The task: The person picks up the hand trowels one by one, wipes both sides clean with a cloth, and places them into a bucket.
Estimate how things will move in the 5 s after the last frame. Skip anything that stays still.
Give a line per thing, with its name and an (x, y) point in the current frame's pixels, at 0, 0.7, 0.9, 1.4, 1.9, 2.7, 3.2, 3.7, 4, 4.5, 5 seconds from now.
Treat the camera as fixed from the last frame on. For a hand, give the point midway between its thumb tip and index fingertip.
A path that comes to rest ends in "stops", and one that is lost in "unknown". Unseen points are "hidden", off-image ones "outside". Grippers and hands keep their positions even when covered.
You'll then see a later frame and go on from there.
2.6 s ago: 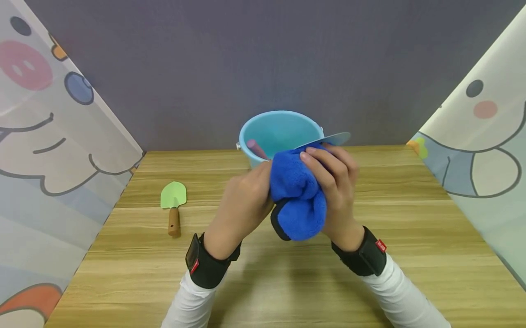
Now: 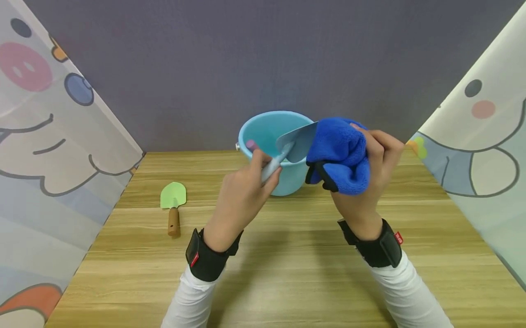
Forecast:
light blue plastic trowel: (289, 148) (287, 137) (294, 134) (295, 159) hidden hidden (279, 157) stops
green trowel with wooden handle: (173, 202) (173, 202) (173, 202) (173, 202) (173, 202) (173, 202) (173, 202) (173, 202) (180, 203) (181, 206) (196, 199)
left hand: (273, 164) (263, 149) (271, 138) (274, 149) (275, 153) (277, 150) (247, 143) (171, 194) (170, 223) (170, 222) (174, 218)
right hand: (352, 135) (354, 133) (355, 134) (354, 136) (350, 137) (345, 138) (343, 137) (338, 138) stops

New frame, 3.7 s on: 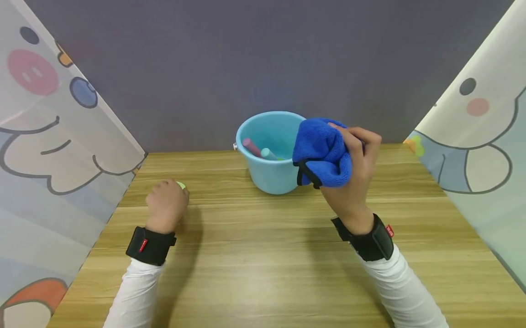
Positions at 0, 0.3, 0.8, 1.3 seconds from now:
green trowel with wooden handle: (181, 186) (175, 199) (178, 202) (191, 196)
left hand: (171, 193) (170, 221) (170, 220) (174, 215)

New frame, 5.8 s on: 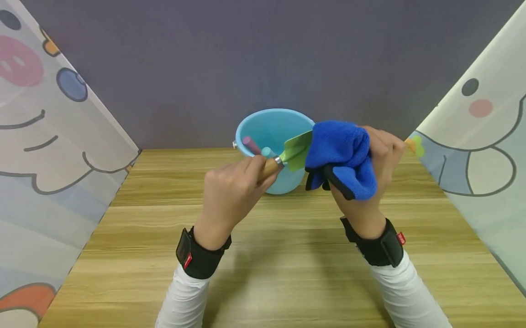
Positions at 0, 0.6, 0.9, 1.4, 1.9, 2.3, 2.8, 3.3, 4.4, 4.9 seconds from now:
blue cloth with black trim: (338, 159) (344, 147) (342, 148) (356, 151) (350, 166) (304, 195) (289, 193) (294, 191) (315, 193) (322, 190)
green trowel with wooden handle: (294, 153) (279, 135) (277, 132) (275, 136) (282, 141) (287, 134) (296, 138) (302, 141) (314, 145) (314, 145)
left hand: (267, 170) (252, 152) (252, 150) (252, 148) (260, 154) (261, 152) (264, 154) (267, 157) (268, 166) (273, 167)

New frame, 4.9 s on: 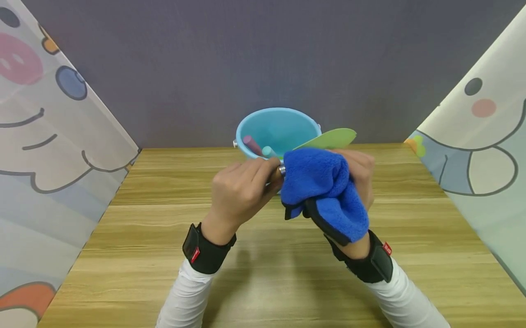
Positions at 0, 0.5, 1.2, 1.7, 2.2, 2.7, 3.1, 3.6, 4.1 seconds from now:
blue cloth with black trim: (324, 190) (339, 179) (353, 165) (362, 154) (372, 144) (378, 145) (364, 159) (325, 176) (315, 176)
green trowel with wooden handle: (316, 144) (296, 159) (300, 157) (300, 154) (298, 151) (297, 149) (291, 145) (289, 138) (304, 137)
left hand: (275, 166) (275, 167) (271, 164) (269, 164) (266, 160) (261, 159) (257, 157) (258, 157) (263, 159)
right hand: (324, 173) (339, 162) (360, 151) (368, 142) (381, 135) (386, 138) (375, 145) (327, 169) (319, 165)

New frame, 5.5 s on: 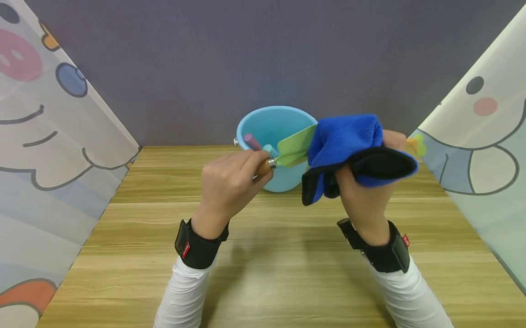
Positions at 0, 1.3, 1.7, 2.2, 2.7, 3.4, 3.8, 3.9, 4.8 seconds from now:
blue cloth with black trim: (353, 152) (377, 138) (363, 154) (322, 177) (323, 174) (335, 165) (349, 156) (356, 153) (369, 140)
green trowel with wooden handle: (293, 149) (279, 128) (272, 122) (287, 130) (313, 140) (290, 155) (294, 153) (295, 152) (285, 139)
left hand: (263, 159) (253, 143) (252, 140) (265, 149) (286, 164) (276, 166) (273, 166) (273, 165) (262, 146)
right hand: (357, 143) (384, 127) (371, 146) (327, 161) (326, 155) (342, 149) (363, 141) (367, 139) (383, 130)

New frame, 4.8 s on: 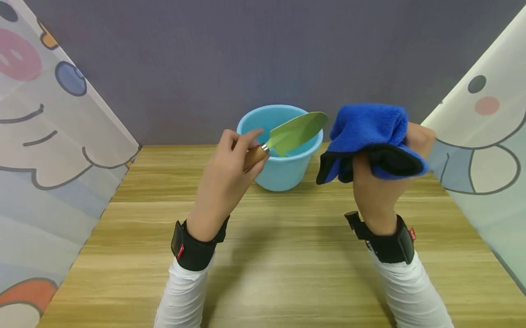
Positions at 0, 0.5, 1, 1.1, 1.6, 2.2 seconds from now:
green trowel with wooden handle: (286, 138) (285, 126) (282, 154) (284, 156) (284, 156) hidden
left hand: (262, 146) (271, 134) (282, 147) stops

